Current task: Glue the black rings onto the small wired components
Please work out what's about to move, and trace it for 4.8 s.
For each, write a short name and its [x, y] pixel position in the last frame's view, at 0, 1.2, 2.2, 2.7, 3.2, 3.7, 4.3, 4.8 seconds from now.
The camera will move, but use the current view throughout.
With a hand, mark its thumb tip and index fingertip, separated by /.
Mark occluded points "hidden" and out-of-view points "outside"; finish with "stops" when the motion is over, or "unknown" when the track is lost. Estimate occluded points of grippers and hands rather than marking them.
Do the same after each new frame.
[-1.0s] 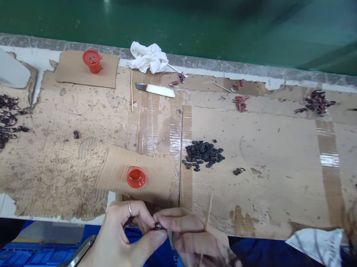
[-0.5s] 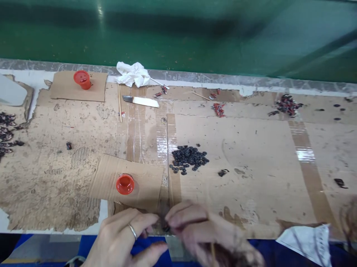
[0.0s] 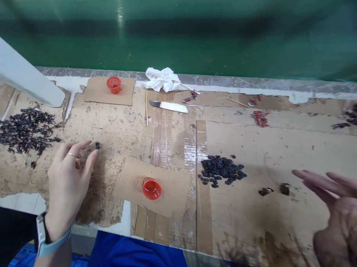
long wooden glue stick: hidden [221, 208] [238, 217] [237, 216] [237, 215] [236, 214] [242, 226] [241, 237]
small black wired component: [97, 145] [120, 207] [162, 216] [161, 219] [164, 223] [168, 228] [165, 229] [167, 233]
small black ring: hidden hidden hidden hidden [204, 187] [198, 186] [204, 191] [203, 196]
left hand: [97, 150]/[90, 143] [119, 212]/[123, 207] [152, 222]/[162, 217] [150, 226]/[162, 219] unknown
right hand: [340, 210]/[314, 174] [167, 188]/[167, 206] [206, 202]/[192, 222] unknown

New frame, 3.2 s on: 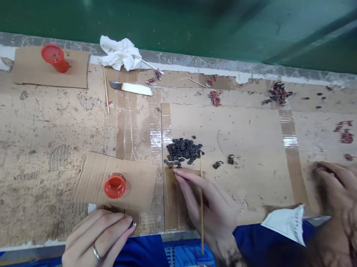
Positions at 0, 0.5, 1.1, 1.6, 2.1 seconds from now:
long wooden glue stick: [192, 195] [192, 194] [197, 204] [196, 214] [202, 213]
small black wired component: [128, 220] [131, 225] [127, 228] [131, 231] [134, 234]
small black ring: [175, 168] [170, 168] [174, 171] [174, 176] [181, 173]

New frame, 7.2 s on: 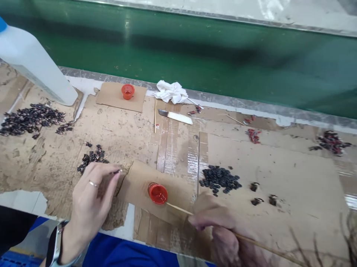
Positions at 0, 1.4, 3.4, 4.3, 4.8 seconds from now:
long wooden glue stick: [237, 235] [228, 206] [246, 220] [241, 205] [250, 222]
small black wired component: [119, 171] [150, 217] [164, 229] [160, 225] [157, 224]
small black ring: hidden hidden [218, 194] [213, 186] [211, 193]
left hand: [114, 175]/[120, 172] [143, 218]/[150, 215] [161, 233]/[164, 233] [151, 224]/[158, 222] [147, 225]/[156, 219]
right hand: [212, 220]/[189, 222] [211, 195]/[190, 213] [222, 199]/[218, 200] [217, 189]/[226, 204] [219, 200]/[238, 226]

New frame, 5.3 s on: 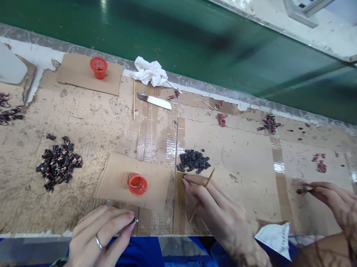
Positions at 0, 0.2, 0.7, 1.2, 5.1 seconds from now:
long wooden glue stick: [202, 195] [205, 199] [198, 194] hidden [185, 206]
small black wired component: [135, 220] [135, 220] [136, 217] [150, 226] [214, 184]
left hand: [125, 225]/[134, 222] [123, 225]/[133, 221] [126, 222]/[133, 221] [146, 225]/[151, 228] [48, 205]/[50, 192]
right hand: [190, 186]/[186, 191] [199, 196]/[185, 191] [198, 202]/[181, 193] unknown

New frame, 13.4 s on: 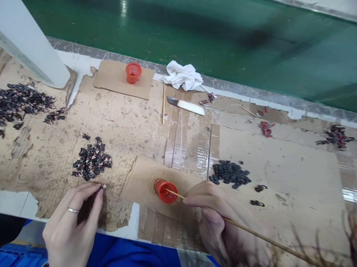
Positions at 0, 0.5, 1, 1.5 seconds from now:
long wooden glue stick: [245, 228] [249, 228] [278, 228] [260, 219]
small black wired component: [103, 187] [109, 188] [159, 228] [180, 220]
left hand: [99, 193]/[102, 188] [104, 193]/[108, 185] [152, 233]/[165, 226] [178, 223]/[181, 221]
right hand: [207, 204]/[184, 208] [207, 204]/[187, 211] [270, 218]/[229, 223] [242, 213]/[217, 224]

